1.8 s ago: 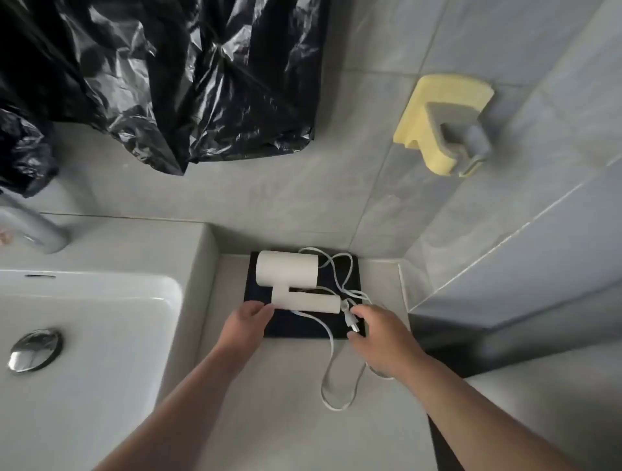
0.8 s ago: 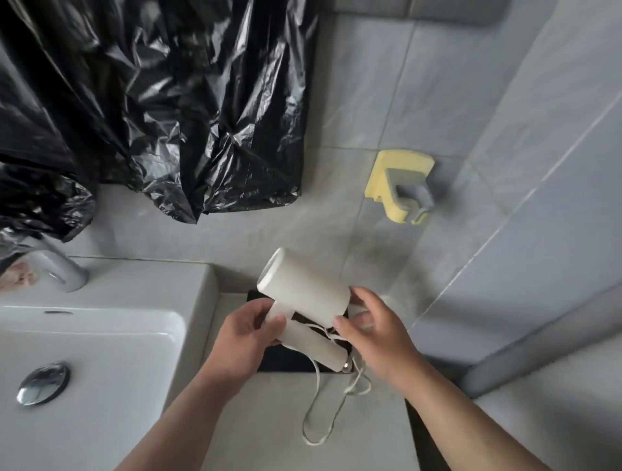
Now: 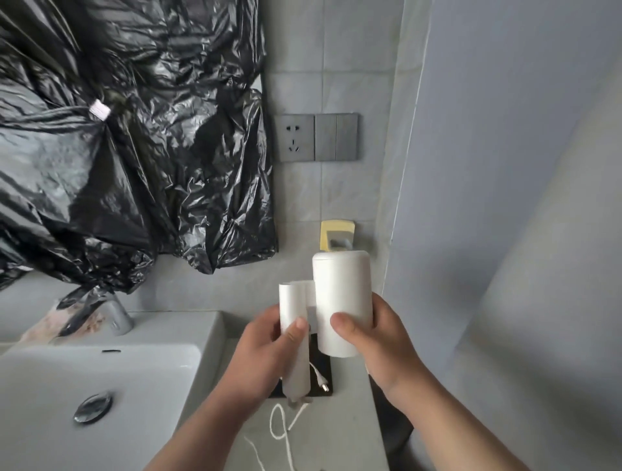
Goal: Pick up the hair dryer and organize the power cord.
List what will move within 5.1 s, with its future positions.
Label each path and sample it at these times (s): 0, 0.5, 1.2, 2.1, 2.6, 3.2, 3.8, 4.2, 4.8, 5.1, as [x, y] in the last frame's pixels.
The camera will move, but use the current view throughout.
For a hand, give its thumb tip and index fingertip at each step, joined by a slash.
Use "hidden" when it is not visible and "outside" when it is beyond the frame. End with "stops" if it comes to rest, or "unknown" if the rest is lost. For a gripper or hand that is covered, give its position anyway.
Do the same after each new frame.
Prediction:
white hair dryer with power cord: [328, 311] [292, 307] [272, 303] [217, 260] [153, 230] [181, 276] [171, 252] [178, 256] [162, 254] [146, 243]
left hand: [306, 316]/[311, 325] [260, 297]/[271, 317] [253, 331]/[246, 340] [177, 241]/[216, 216] [120, 215]/[137, 219] [165, 270]/[203, 276] [146, 240]/[179, 245] [153, 244]/[185, 250] [144, 244]/[170, 250] [133, 235]/[158, 238]
right hand: [330, 323]/[334, 300] [286, 312]/[307, 269] [289, 314]/[285, 256] [247, 223]/[259, 205] [261, 287]/[260, 305] [290, 174]/[279, 187] [258, 233]/[256, 242] [253, 248]/[256, 235] [301, 220]/[292, 210] [296, 227]/[284, 226]

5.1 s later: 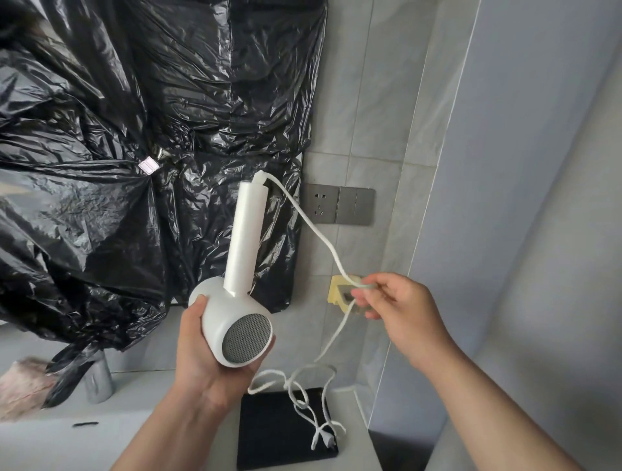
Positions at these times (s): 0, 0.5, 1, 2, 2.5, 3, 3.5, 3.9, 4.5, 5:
white hair dryer with power cord: [234, 301] [258, 302] [263, 304] [295, 307] [318, 315] [313, 305] [304, 267] [283, 240] [296, 233] [308, 245]
left hand: [213, 292]/[237, 295] [240, 290]/[268, 298] [265, 302]/[285, 301] [288, 310]/[296, 316] [290, 320]/[288, 258] [283, 319]/[284, 276] [275, 290]/[261, 262] [275, 255]/[251, 242] [288, 239]/[275, 272] [297, 244]/[320, 287]
right hand: [364, 288]/[358, 288] [332, 295]/[305, 322] [317, 295]/[316, 314] [315, 293]/[316, 308] [331, 294]/[331, 303] [330, 291]/[328, 294] [336, 269]/[335, 280] [350, 257]/[345, 275] [337, 271]/[340, 291] [327, 263]/[329, 287]

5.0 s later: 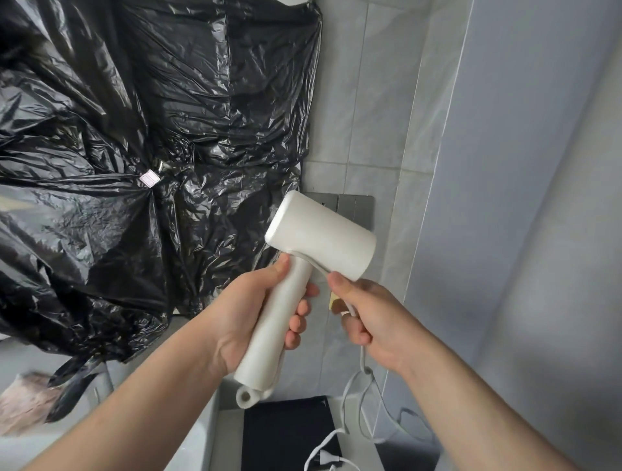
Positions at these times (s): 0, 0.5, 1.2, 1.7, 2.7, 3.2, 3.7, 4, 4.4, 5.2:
white hair dryer with power cord: [307, 254] [311, 270] [324, 278] [331, 289] [308, 284] [316, 287] [329, 293] [335, 294] [334, 284] [343, 287]
left hand: [296, 254]/[320, 297] [298, 270]/[335, 309] [342, 303]/[326, 300] [324, 321]/[301, 322] [297, 299]/[329, 323] [309, 305]/[343, 334] [312, 310]/[333, 349] [336, 352]/[313, 327] [326, 341]/[317, 345] [345, 347]/[353, 357]
right hand: [326, 273]/[329, 295] [333, 294]/[315, 284] [336, 305]/[331, 298] [333, 316]/[331, 303] [325, 299]/[324, 320] [327, 298]/[327, 295] [338, 306]/[339, 302] [335, 301]/[339, 303] [336, 299]/[349, 265] [347, 290]/[344, 296]

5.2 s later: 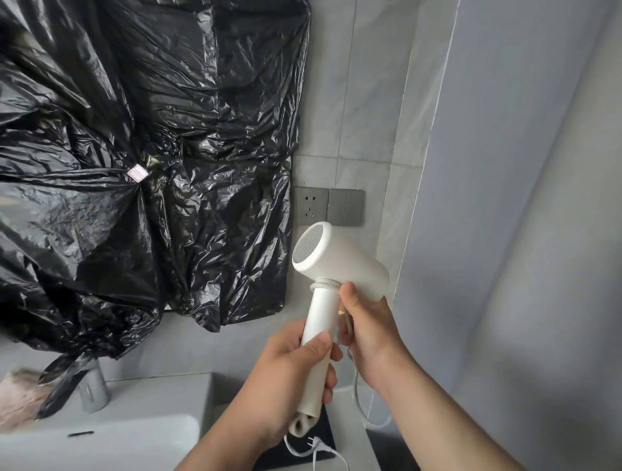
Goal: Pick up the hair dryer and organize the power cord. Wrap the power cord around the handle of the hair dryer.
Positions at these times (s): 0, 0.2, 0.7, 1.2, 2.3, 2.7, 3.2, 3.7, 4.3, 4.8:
white hair dryer with power cord: [330, 280] [335, 284] [337, 278] [339, 282] [315, 323] [326, 352] [318, 388] [263, 439] outside outside
left hand: [331, 338]/[339, 348] [338, 341]/[345, 352] [340, 341]/[346, 345] [347, 342]/[355, 343] [316, 356]/[312, 298] [339, 375]/[328, 328] [336, 398]/[303, 364] [285, 455]/[243, 423] outside outside
right hand: [335, 283]/[332, 289] [342, 280]/[327, 293] [341, 301]/[334, 292] [342, 296]/[353, 291] [325, 335]/[322, 267] [346, 353]/[320, 292] [336, 386]/[321, 373] outside outside outside

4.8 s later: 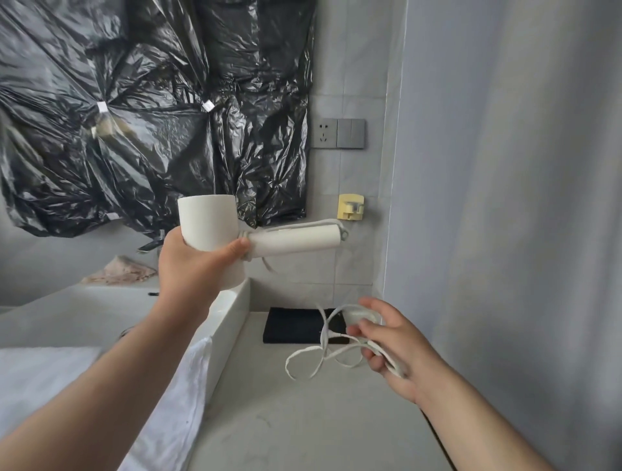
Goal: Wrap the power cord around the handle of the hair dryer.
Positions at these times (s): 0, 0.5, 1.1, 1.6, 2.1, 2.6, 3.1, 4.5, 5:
white hair dryer with power cord: [229, 239] [216, 230] [218, 233] [210, 226] [264, 252] [268, 251] [275, 270] [298, 278] [283, 295]
left hand: [249, 239]/[223, 231] [233, 228]/[208, 222] [236, 231]/[209, 224] [228, 222]/[203, 221] [287, 260]/[253, 243] [291, 260]/[249, 233] [298, 281]/[258, 246] [318, 322]/[284, 239] [290, 365]/[276, 228]
right hand: [358, 323]/[354, 304] [370, 331]/[362, 300] [392, 304]/[388, 301] [380, 344]/[385, 333] [281, 290]/[268, 263] [295, 281]/[288, 303] [312, 310]/[328, 312] [317, 300]/[335, 303] [317, 318]/[330, 318]

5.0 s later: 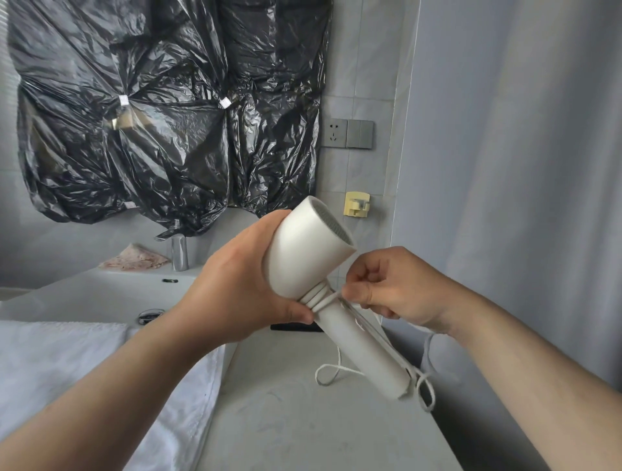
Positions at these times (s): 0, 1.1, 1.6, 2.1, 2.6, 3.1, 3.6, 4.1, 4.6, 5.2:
white hair dryer with power cord: [311, 272] [295, 256] [287, 269] [300, 275] [301, 275] [315, 283] [316, 297] [308, 270] [297, 256] [295, 264]
left hand: [319, 327]/[308, 214] [312, 265]/[280, 240] [312, 290]/[274, 255] [317, 299]/[293, 258] [320, 299]/[293, 259] [322, 319]/[308, 240] [313, 328]/[314, 250] [313, 288]/[302, 251] [311, 266]/[282, 241] [311, 282]/[279, 238]
right hand: [337, 294]/[350, 293] [322, 289]/[312, 297] [324, 294]/[305, 292] [332, 288]/[331, 297] [338, 293]/[334, 293] [342, 296]/[347, 298] [344, 315]/[344, 314] [340, 292]/[341, 288] [325, 290]/[321, 312] [329, 294]/[329, 256]

